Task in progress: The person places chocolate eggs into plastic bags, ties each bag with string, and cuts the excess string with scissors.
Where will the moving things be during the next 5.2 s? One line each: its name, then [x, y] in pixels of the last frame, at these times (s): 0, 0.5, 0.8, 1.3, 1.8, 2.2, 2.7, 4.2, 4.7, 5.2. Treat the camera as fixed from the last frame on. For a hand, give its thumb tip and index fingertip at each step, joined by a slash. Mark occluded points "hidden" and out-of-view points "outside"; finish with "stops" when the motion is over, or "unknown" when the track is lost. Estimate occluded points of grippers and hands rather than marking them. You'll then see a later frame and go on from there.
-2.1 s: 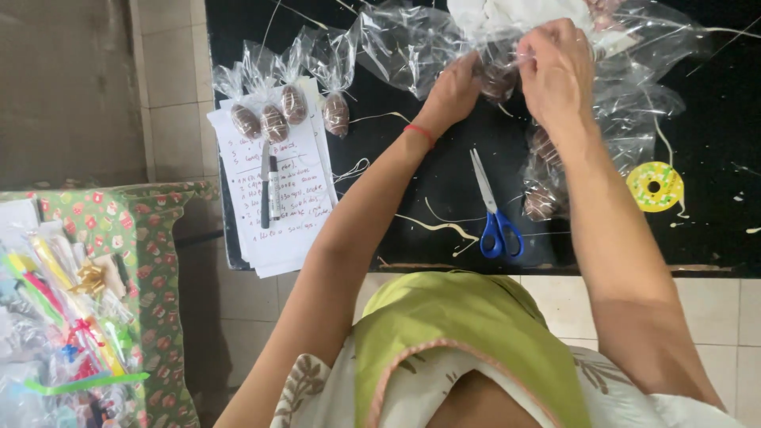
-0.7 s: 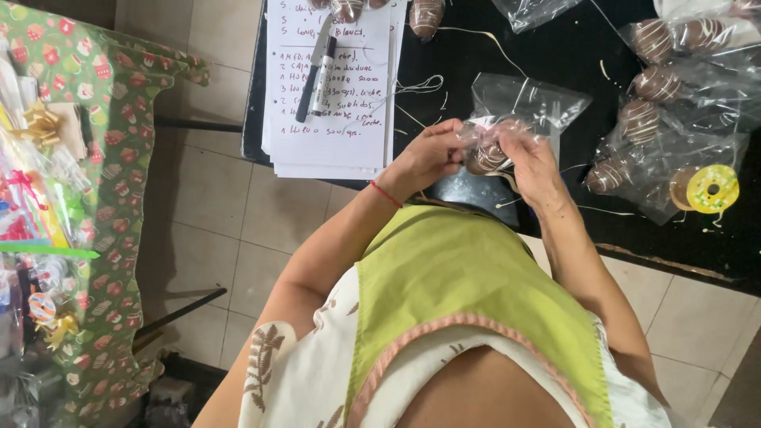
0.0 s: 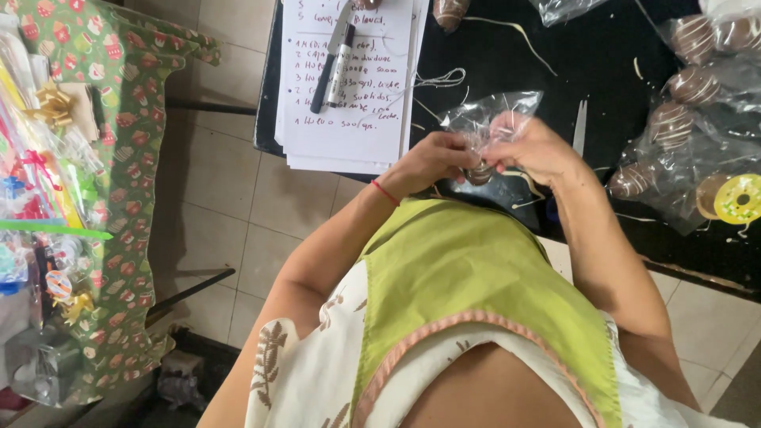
chocolate egg in clear plastic bag: [479, 166] [472, 170] [465, 171] [461, 190] [464, 203] [441, 192] [405, 175] [483, 138] [501, 144] [484, 131]
thin white string: [439, 81] [439, 81] [441, 82] [459, 53] [464, 45] [457, 43] [456, 35] [471, 98] [491, 117] [507, 107]
thin white string: [442, 78] [442, 78] [438, 84] [447, 61] [449, 63] [431, 81] [430, 87] [470, 85] stops
left hand: [482, 160]/[477, 157] [473, 156]/[466, 160] [460, 163]/[457, 165] [459, 185]/[461, 176] [449, 193]/[470, 193] [439, 194]/[458, 189] [393, 195]/[407, 163] [479, 126]/[482, 110] [493, 129]/[492, 129] [491, 119]/[486, 122]
right hand: [480, 154]/[488, 140] [467, 142]/[464, 135] [468, 93]/[460, 78] [467, 39]/[466, 43] [480, 21]/[477, 23] [469, 36]/[464, 39] [455, 8]/[455, 12] [472, 118]/[467, 118] [506, 118]/[501, 121] [496, 154]/[496, 157]

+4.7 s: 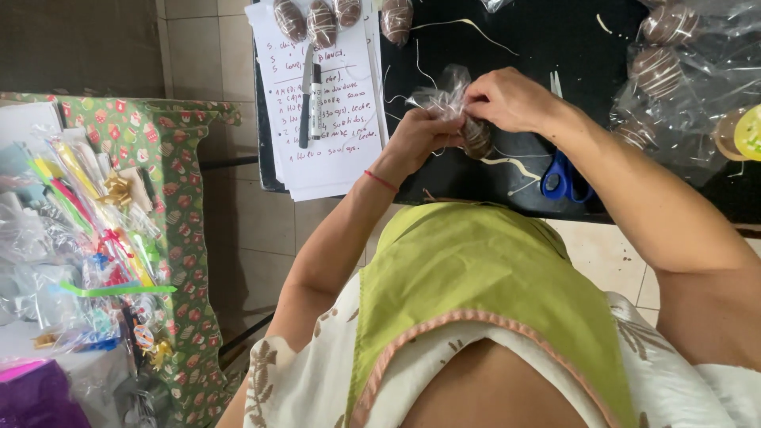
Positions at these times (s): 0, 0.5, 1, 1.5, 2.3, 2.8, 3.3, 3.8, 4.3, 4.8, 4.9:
chocolate egg in clear plastic bag: [472, 133] [450, 126] [463, 138] [436, 136] [447, 131] [449, 128] [450, 133] stops
thin white string: [461, 109] [466, 98] [457, 127] [454, 124] [450, 121] [448, 130] [454, 149] [458, 151] [462, 157] [456, 159] [453, 158]
left hand: [461, 121]/[462, 121] [462, 111]/[458, 116] [449, 139]/[444, 131] [440, 146]/[434, 130] [440, 141]/[440, 139] [444, 143]/[443, 140] [382, 164]/[389, 152] [454, 164]/[456, 160] [461, 168]/[458, 160] [452, 170]/[454, 172] [440, 169]/[442, 173]
right hand: [468, 108]/[466, 111] [456, 146]/[460, 148] [462, 109]/[463, 114] [430, 122]/[432, 119] [443, 124]/[457, 104] [445, 136]/[448, 126] [460, 147]/[456, 147] [466, 156]/[460, 149] [467, 160]/[468, 149] [462, 163]/[462, 153] [462, 161]/[461, 152]

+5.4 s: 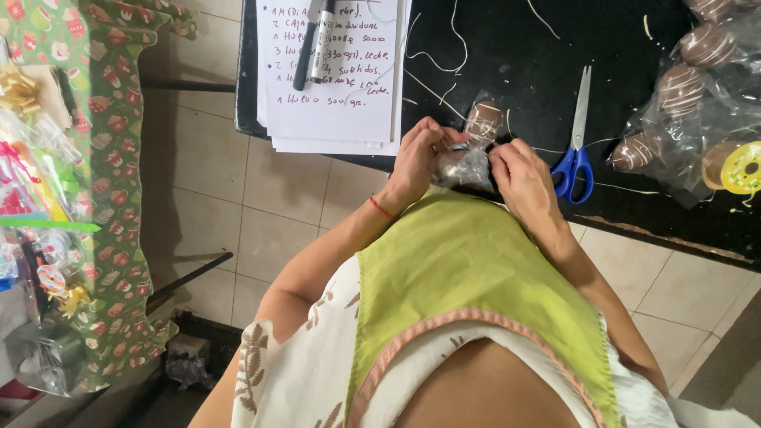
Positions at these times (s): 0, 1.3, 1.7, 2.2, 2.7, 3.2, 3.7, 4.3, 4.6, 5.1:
chocolate egg in clear plastic bag: [482, 124] [486, 120] [480, 119] [491, 128] [489, 132] [504, 131] [512, 149] [498, 134] [481, 115] [458, 135]
thin white string: [478, 146] hidden [494, 140] [487, 150] [496, 157] [516, 153] [531, 178] [554, 152] hidden hidden
left hand: [444, 134]/[444, 142] [474, 165]/[481, 159] [469, 156]/[471, 153] [462, 147]/[465, 152] [469, 154]/[468, 152] [491, 134]/[494, 114] [524, 130]/[516, 139] [495, 130]/[491, 127] [483, 122]/[474, 111] [486, 104]/[474, 121]
right hand: [494, 157]/[493, 157] [483, 161]/[495, 150] [493, 149]/[487, 147] [494, 159]/[508, 165] [525, 137]/[530, 157] [539, 114]/[541, 140] [544, 138]/[548, 167] [606, 144]/[615, 175] [587, 130]/[600, 102] [497, 113]/[502, 97]

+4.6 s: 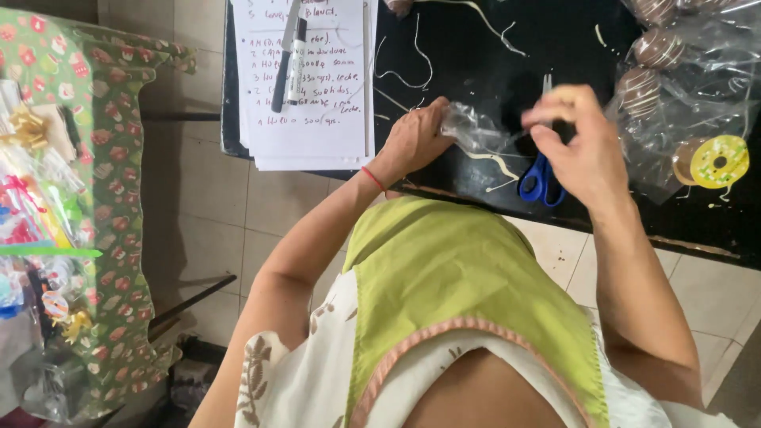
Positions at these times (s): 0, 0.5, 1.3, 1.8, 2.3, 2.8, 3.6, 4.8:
chocolate egg in clear plastic bag: [449, 121] [427, 141] [416, 157] [397, 145] [393, 144] [418, 96] [473, 84] [428, 115]
thin white string: [419, 86] [419, 86] [419, 86] [419, 86] [416, 72] [417, 68] [454, 132] [426, 98]
left hand: [452, 128]/[443, 118] [450, 110]/[443, 127] [420, 148]/[417, 143] [386, 137]/[392, 139] [388, 146]/[395, 146] [415, 95]/[416, 91] [443, 80]/[446, 91] [433, 115]/[430, 117]
right hand: [545, 130]/[553, 102] [461, 118]/[466, 103] [414, 142]/[416, 135] [462, 78]/[451, 60] [429, 46]/[422, 54] [423, 73]/[423, 74] [469, 129]/[447, 149] [427, 95]/[425, 96]

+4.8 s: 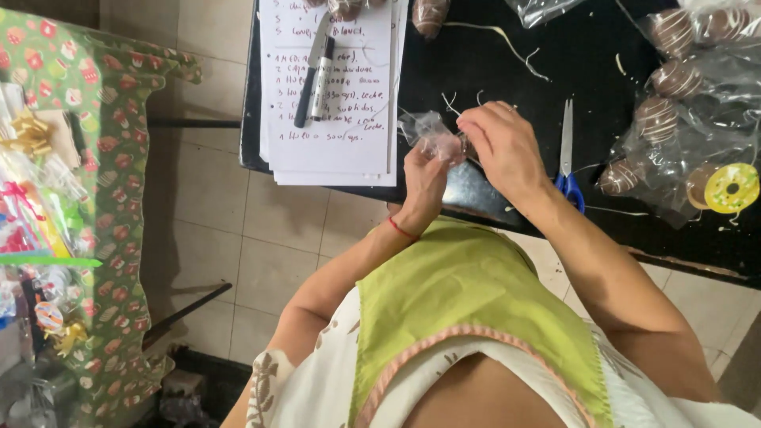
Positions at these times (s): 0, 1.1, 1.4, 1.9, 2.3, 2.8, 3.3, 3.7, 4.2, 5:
chocolate egg in clear plastic bag: [458, 140] [471, 117] [472, 116] [472, 128] [473, 130] [472, 134] stops
thin white string: [459, 125] [475, 140] [470, 133] [473, 154] [467, 149] [465, 156] [469, 154] [469, 153] [474, 154] [466, 157]
left hand: [462, 140]/[458, 142] [460, 134]/[455, 135] [460, 142]/[456, 135] [473, 167]/[461, 149] [466, 154]/[461, 155] [449, 150]/[446, 153] [444, 148]/[440, 149] [441, 147]/[440, 155] [460, 156]/[458, 153] [445, 148]/[446, 141]
right hand: [461, 122]/[458, 123] [479, 129]/[483, 125] [479, 135]/[477, 137] [472, 146]/[467, 142] [467, 147]/[465, 146] [473, 162]/[484, 165] [493, 156]/[496, 161] [535, 147]/[544, 132] [489, 169]/[492, 153] [474, 162]/[468, 159]

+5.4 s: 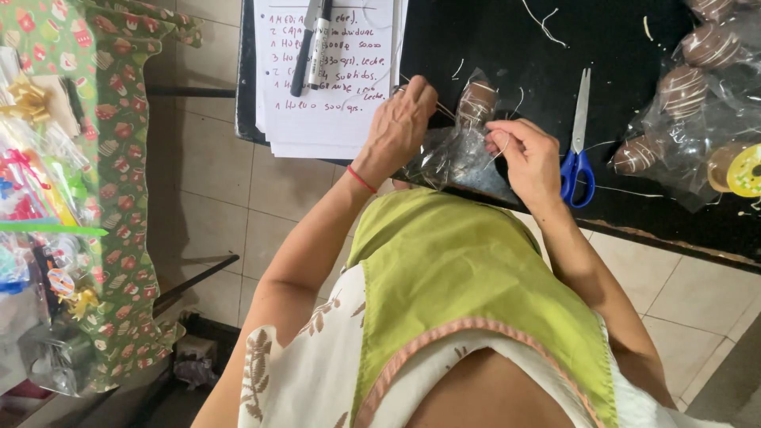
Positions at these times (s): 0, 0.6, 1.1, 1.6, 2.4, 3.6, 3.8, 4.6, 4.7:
chocolate egg in clear plastic bag: [476, 107] [477, 106] [476, 108] [469, 102] [472, 104] [475, 111] [475, 108] [467, 129] [467, 133]
thin white string: [473, 130] [499, 124] [509, 123] [477, 122] [472, 127] [476, 137] [474, 137] [470, 156] [462, 156]
left hand: [425, 100]/[428, 102] [467, 139]/[472, 136] [483, 133]/[484, 93] [474, 137]/[467, 86] [469, 139]/[470, 101] [468, 149]/[475, 147] [460, 139]/[464, 141] [441, 126]/[439, 131] [441, 130]/[442, 139]
right hand: [496, 133]/[487, 128] [501, 151]/[494, 140] [487, 155]/[478, 145] [477, 123]/[483, 103] [481, 130]/[481, 130] [480, 147]/[479, 151] [489, 150]/[484, 141] [493, 155]/[489, 161] [489, 157]/[485, 164]

